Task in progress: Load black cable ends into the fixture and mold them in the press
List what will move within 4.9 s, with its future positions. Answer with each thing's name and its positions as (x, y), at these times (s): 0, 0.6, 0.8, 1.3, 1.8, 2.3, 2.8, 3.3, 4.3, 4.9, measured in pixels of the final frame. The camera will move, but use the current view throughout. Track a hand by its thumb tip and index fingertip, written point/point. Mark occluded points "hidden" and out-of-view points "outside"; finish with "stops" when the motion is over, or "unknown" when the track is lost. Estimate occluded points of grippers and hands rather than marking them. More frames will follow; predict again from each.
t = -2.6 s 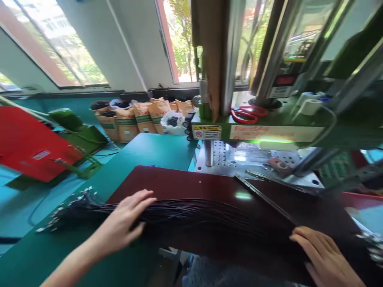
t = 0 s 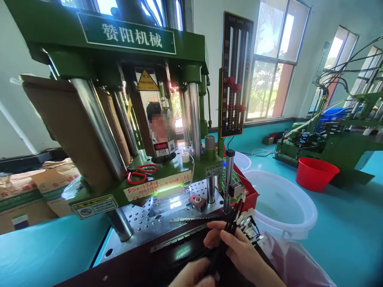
small bunch of black cables with connectors: (225, 238) (234, 230) (232, 228) (235, 225) (233, 222) (240, 227) (233, 221) (238, 223) (211, 282) (175, 266)
right hand: (222, 231)/(212, 225) (231, 222)/(233, 227) (230, 219)/(234, 231) (248, 208)/(254, 217) (247, 210)/(250, 219) (253, 210)/(257, 219) (245, 215)/(246, 212) (252, 207)/(252, 208) (198, 276)/(184, 265) (206, 240)/(200, 241)

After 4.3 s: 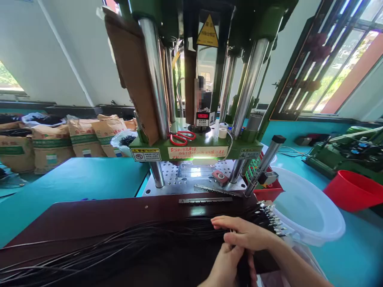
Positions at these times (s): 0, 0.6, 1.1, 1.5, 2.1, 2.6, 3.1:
slotted metal fixture bar: (205, 200) (204, 202) (242, 213) (239, 211) (244, 215) (232, 212) (238, 216)
small bunch of black cables with connectors: (235, 244) (202, 221) (234, 228) (235, 228) (225, 221) (228, 225) (225, 221)
left hand: (243, 235)/(251, 249) (212, 213)/(211, 222) (244, 232)/(242, 236) (245, 234)/(240, 238) (234, 218)/(230, 224) (238, 226)/(234, 234) (232, 217)/(230, 224)
right hand: (225, 235)/(212, 223) (227, 211)/(221, 210) (251, 222)/(243, 213) (249, 223)/(241, 213) (251, 224)/(244, 214) (243, 228)/(236, 215) (247, 225)/(238, 215)

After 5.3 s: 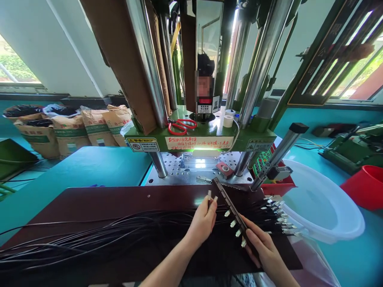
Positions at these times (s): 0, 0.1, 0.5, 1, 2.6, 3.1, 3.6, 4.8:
slotted metal fixture bar: (235, 214) (234, 213) (229, 214) (230, 213) hidden hidden (204, 162) hidden
small bunch of black cables with connectors: (221, 225) (222, 225) (219, 227) (219, 228) (214, 180) (211, 174) (212, 182) (210, 184)

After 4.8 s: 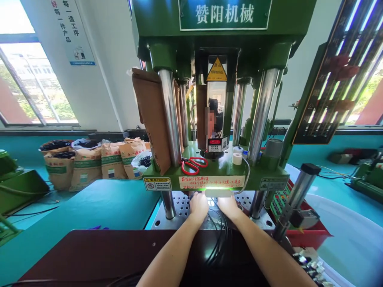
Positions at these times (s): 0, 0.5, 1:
left hand: (202, 197)/(204, 196) (212, 197)/(213, 199) (212, 195)/(212, 193)

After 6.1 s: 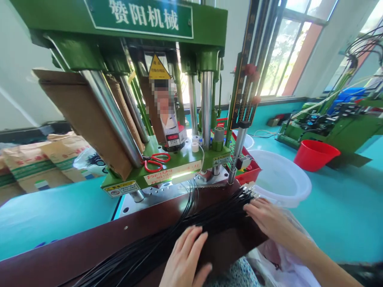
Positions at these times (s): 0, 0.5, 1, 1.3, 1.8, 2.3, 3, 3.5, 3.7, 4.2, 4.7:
small bunch of black cables with connectors: hidden (219, 219) (217, 205) (243, 207) (254, 204) (258, 202) (259, 200) (245, 227) (246, 229) (227, 226) (210, 222)
right hand: (250, 213)/(245, 216) (229, 239)/(219, 237) (229, 220)/(221, 207) (242, 193)/(234, 193) (255, 197)/(250, 192) (264, 190)/(265, 186) (270, 183)/(274, 187) (242, 229)/(235, 224) (246, 207)/(229, 198) (218, 211)/(210, 216) (225, 197)/(220, 196)

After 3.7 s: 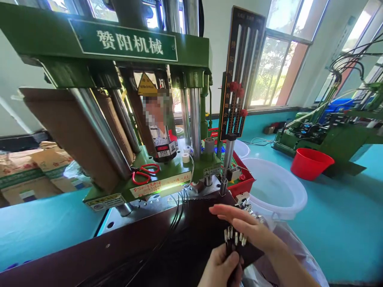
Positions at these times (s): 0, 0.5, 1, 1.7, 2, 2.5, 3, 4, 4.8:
slotted metal fixture bar: hidden hidden (201, 208) (220, 218) (220, 220) (222, 219) (217, 222) (217, 230) (219, 227)
small bunch of black cables with connectors: (233, 247) (214, 244) (197, 240) (219, 247) (217, 245) (206, 237) (210, 241) (208, 244) (212, 247)
left hand: (240, 249)/(242, 261) (229, 240)/(231, 245) (198, 236)/(206, 234) (231, 244)/(225, 253) (229, 241)/(225, 251) (217, 230)/(215, 237) (222, 234)/(216, 243) (212, 225)/(211, 236) (210, 228)/(208, 238)
right hand: (230, 224)/(214, 213) (205, 227)/(197, 233) (215, 210)/(210, 209) (231, 231)/(225, 221) (231, 234)/(225, 223) (231, 234)/(226, 224) (227, 239)/(222, 226) (226, 241)/(220, 229) (228, 239)/(222, 229)

